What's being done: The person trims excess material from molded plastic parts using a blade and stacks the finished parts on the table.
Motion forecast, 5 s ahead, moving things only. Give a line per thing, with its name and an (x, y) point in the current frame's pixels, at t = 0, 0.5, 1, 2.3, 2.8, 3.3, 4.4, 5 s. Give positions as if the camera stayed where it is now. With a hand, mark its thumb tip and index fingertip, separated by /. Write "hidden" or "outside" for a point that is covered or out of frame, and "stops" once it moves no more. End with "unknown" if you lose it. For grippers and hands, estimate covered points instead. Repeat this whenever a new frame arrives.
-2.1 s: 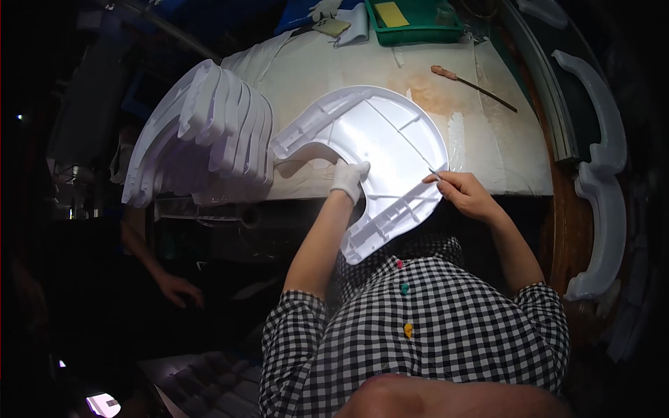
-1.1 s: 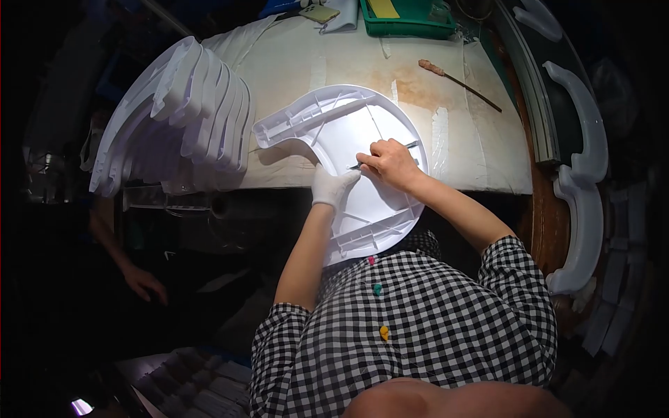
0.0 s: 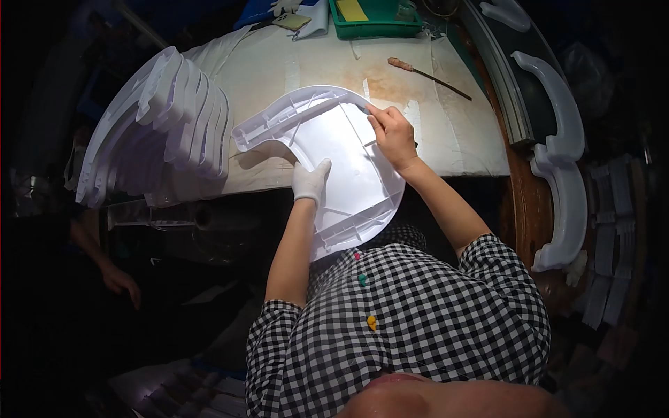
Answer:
white U-shaped plastic tray: (340, 165) (334, 173) (335, 180) (344, 155) (350, 134) (351, 128) (340, 109) (324, 106)
slim metal trimming knife: (392, 127) (396, 105) (381, 111) (388, 88) (422, 102) stops
cloth-tipped swab stick: (430, 77) (430, 77) (430, 77) (430, 77) (432, 76) (309, 103) (428, 147) (402, 147)
left hand: (327, 163)/(309, 161) (314, 170)/(311, 164) (315, 182)/(311, 171) (336, 159)/(317, 163) (336, 139)/(323, 151) (337, 141)/(322, 149) (328, 122)/(319, 133) (321, 121)/(315, 131)
right hand: (370, 119)/(369, 109) (390, 99)/(384, 104) (373, 109)/(371, 112) (385, 85)/(384, 82) (433, 74)/(438, 67) (311, 108)/(307, 100) (438, 161)/(430, 152) (418, 166)/(404, 149)

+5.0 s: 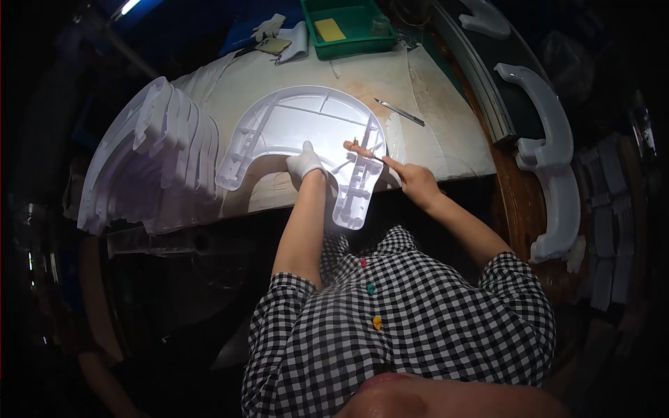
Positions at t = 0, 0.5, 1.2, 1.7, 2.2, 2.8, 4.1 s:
white U-shaped plastic tray: (308, 127) (315, 132) (347, 89) (104, 110) (113, 142) (111, 131) (111, 131)
white U-shaped plastic tray: (548, 107) (548, 107) (548, 107) (548, 107) (570, 122) (498, 1) (306, 88)
slim metal trimming knife: (400, 112) (400, 112) (400, 112) (400, 112) (400, 112) (400, 112) (436, 95)
cloth-tipped swab stick: (384, 160) (317, 97) (394, 95) (436, 99) stops
left hand: (307, 142)/(302, 152) (320, 153)/(309, 164) (342, 110)/(329, 116) (154, 63)/(159, 67) (103, 136)/(110, 133) (416, 64)/outside (333, 85)/(338, 90)
right hand: (401, 176)/(387, 161) (328, 107)/(314, 96) (428, 89)/(423, 78) (535, 134)/(533, 128) (560, 167)/(577, 166) (433, 114)/(456, 91) (435, 94)/(432, 65)

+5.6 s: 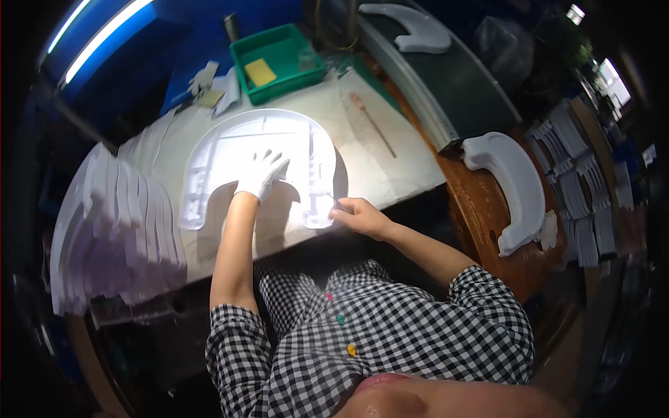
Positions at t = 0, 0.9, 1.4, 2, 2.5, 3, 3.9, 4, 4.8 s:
white U-shaped plastic tray: (261, 152) (255, 167) (254, 166) (261, 169) (268, 194) (260, 214) (266, 231) (265, 233) (274, 230)
slim metal trimming knife: (345, 208) (334, 206) (333, 204) (325, 231) (333, 188) (311, 198) (283, 213) (282, 214) (297, 205)
left hand: (273, 176)/(283, 163) (283, 195)/(278, 182) (283, 195)/(278, 182) (261, 196)/(255, 198) (274, 217)/(272, 213) (272, 240)/(268, 223) (270, 243)/(261, 262) stops
right hand: (333, 215)/(335, 220) (315, 210)/(313, 203) (317, 208)/(314, 199) (310, 237)/(316, 232) (328, 190)/(324, 187) (296, 210)/(294, 205) (269, 232)/(268, 229) (269, 234)/(267, 229) (277, 217)/(276, 210)

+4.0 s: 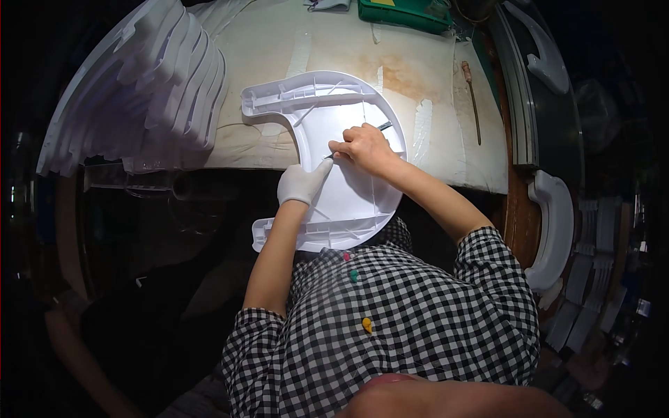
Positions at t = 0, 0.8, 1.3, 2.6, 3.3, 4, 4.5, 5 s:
white U-shaped plastic tray: (342, 154) (343, 153) (347, 156) (346, 155) (339, 159) (326, 157) stops
slim metal trimming knife: (358, 141) (380, 139) (452, 49) (416, 114) (434, 135) stops
left hand: (331, 165)/(307, 179) (331, 160)/(305, 175) (311, 162)/(307, 172) (325, 192)/(313, 183) (325, 206)/(314, 197) (327, 204)/(317, 191) (324, 205)/(317, 194) (315, 193)/(313, 189)
right hand: (337, 155)/(338, 149) (358, 142)/(360, 134) (442, 51)/(432, 38) (413, 120)/(411, 112) unknown

